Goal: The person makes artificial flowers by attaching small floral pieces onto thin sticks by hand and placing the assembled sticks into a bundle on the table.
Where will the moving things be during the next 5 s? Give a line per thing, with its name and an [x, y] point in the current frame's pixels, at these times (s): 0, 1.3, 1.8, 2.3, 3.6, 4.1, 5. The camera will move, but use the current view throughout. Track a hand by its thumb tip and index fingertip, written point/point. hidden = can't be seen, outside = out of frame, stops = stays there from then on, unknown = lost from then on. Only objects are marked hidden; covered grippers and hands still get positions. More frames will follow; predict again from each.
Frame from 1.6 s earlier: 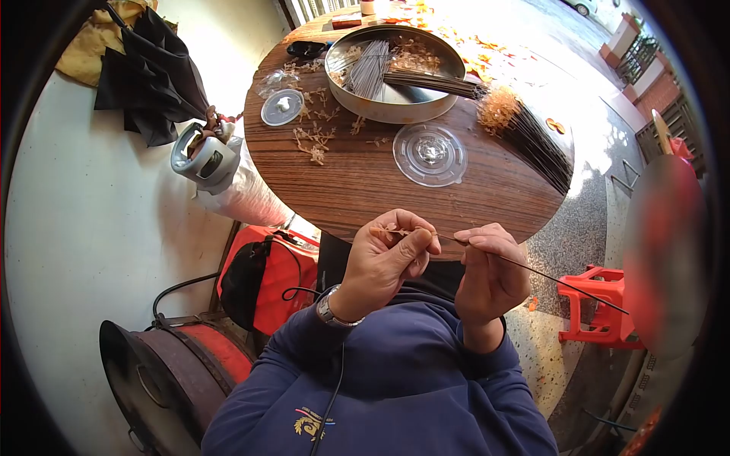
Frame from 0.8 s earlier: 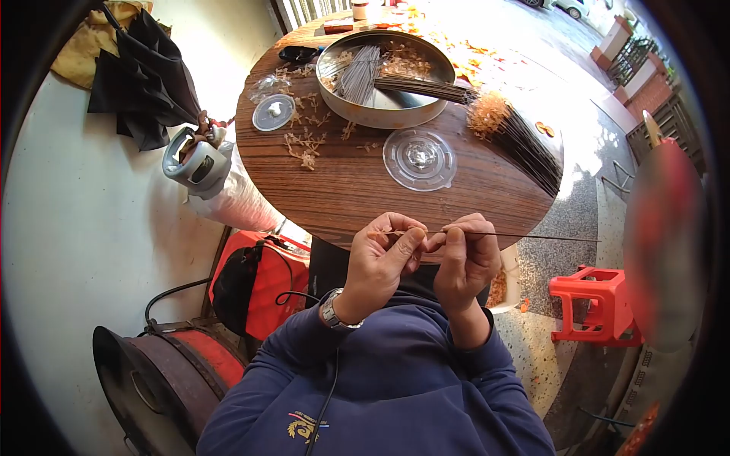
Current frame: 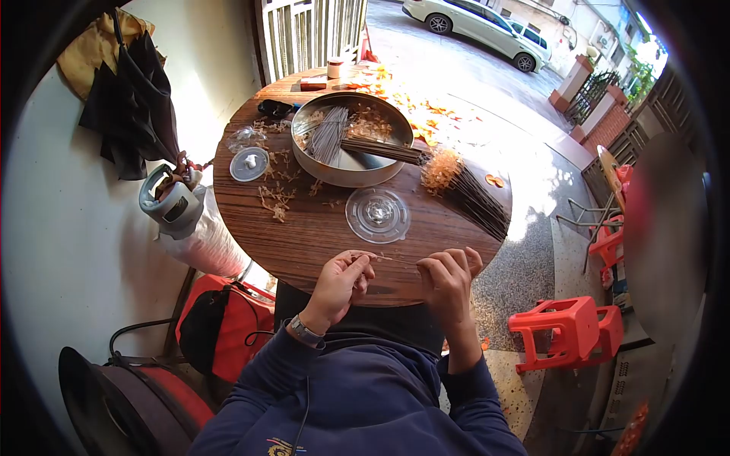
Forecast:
thin dark flower stick: hidden hidden hidden [458, 124] [461, 287] [464, 288] [460, 270]
left hand: [364, 256]/[373, 258] [351, 249]/[362, 253] [349, 253]/[361, 247] [343, 246]/[360, 248] [376, 287]/[388, 283] [383, 294]/[390, 286] [381, 288]/[388, 296]
right hand: [425, 266]/[426, 268] [403, 143]/[406, 141] [407, 138]/[412, 139] [451, 152]/[446, 151] [433, 285]/[439, 282] [413, 284]/[422, 281] [404, 279]/[408, 278]

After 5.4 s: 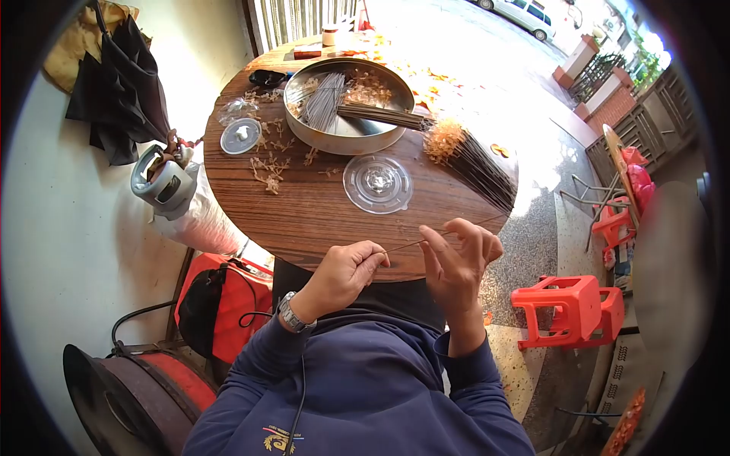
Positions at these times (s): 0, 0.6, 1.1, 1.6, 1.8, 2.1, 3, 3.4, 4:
thin dark flower stick: [443, 235] [465, 169] hidden hidden hidden hidden hidden hidden hidden
thin dark flower stick: hidden hidden hidden hidden hidden hidden [466, 203] [462, 201] [450, 204]
left hand: [381, 257]/[384, 265] [345, 220]/[360, 215] [349, 226]/[356, 220] [350, 227]/[357, 221] [352, 228]/[358, 222] [349, 229]/[355, 219] [344, 227]/[352, 213] [338, 228]/[345, 216] [344, 227]/[354, 219]
right hand: [436, 242]/[438, 234] [460, 178]/[464, 176] [403, 101]/[405, 99] [404, 113]/[406, 111] [407, 108]/[407, 107] [423, 100]/[425, 99] [445, 222]/[447, 216] [435, 225]/[437, 221] [424, 229]/[423, 225]

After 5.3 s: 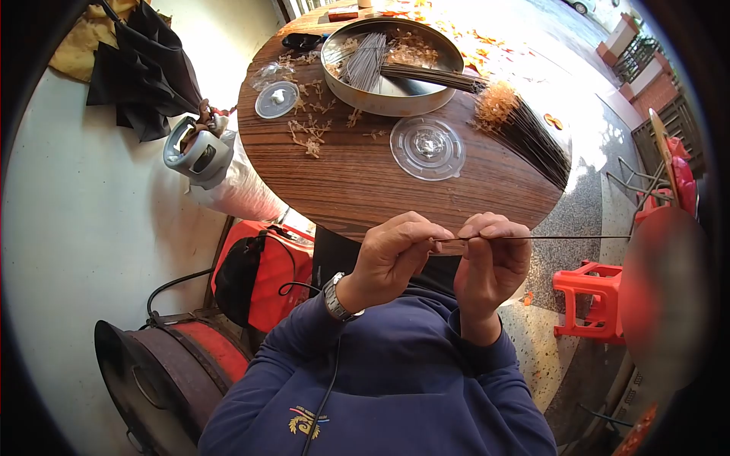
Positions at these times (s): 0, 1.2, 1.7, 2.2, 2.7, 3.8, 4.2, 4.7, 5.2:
thin dark flower stick: [532, 237] [529, 230] [501, 201] [484, 213] [525, 135] hidden hidden hidden hidden
thin dark flower stick: hidden hidden hidden hidden hidden hidden hidden [525, 158] [530, 234]
left hand: [430, 239]/[448, 235] [430, 242]/[435, 255] [430, 231]/[434, 241] [419, 223]/[429, 226] [392, 194]/[398, 183] [402, 204]/[405, 201] [396, 199]/[401, 194] [403, 222]/[405, 215] [416, 248]/[420, 241]
right hand: [469, 236]/[489, 232] [450, 231]/[457, 228] [451, 222]/[456, 217] [486, 214]/[480, 211] [525, 130]/[525, 129] [464, 66]/[461, 68] [469, 35]/[472, 36] [524, 164]/[517, 156] [483, 241]/[497, 231]

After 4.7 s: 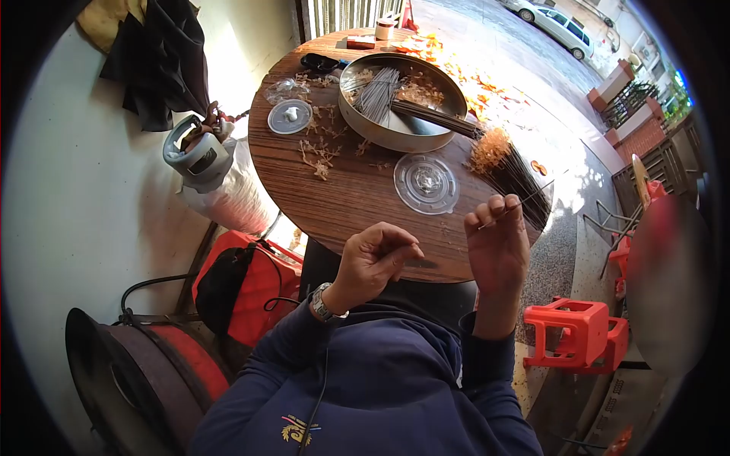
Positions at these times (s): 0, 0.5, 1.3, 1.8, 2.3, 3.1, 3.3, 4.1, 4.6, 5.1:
thin dark flower stick: [519, 203] [519, 264] [512, 273] [515, 264] [515, 265] [471, 246] [476, 246] hidden hidden hidden
left hand: [409, 249]/[411, 242] [422, 272]/[427, 266] [421, 271]/[425, 264] [422, 271]/[426, 264] [422, 269]/[422, 264] [413, 256]/[415, 252] [418, 256]/[420, 250] [390, 218]/[395, 206] [391, 222]/[399, 216] [384, 221]/[396, 206]
right hand: [518, 208]/[513, 201] [482, 268]/[493, 261] [467, 267]/[482, 263] [456, 261]/[461, 259] [450, 261]/[457, 258] [479, 254]/[483, 247] [476, 253]/[472, 244] [468, 110]/[469, 109] [453, 116]/[456, 114] [472, 101]/[476, 103]

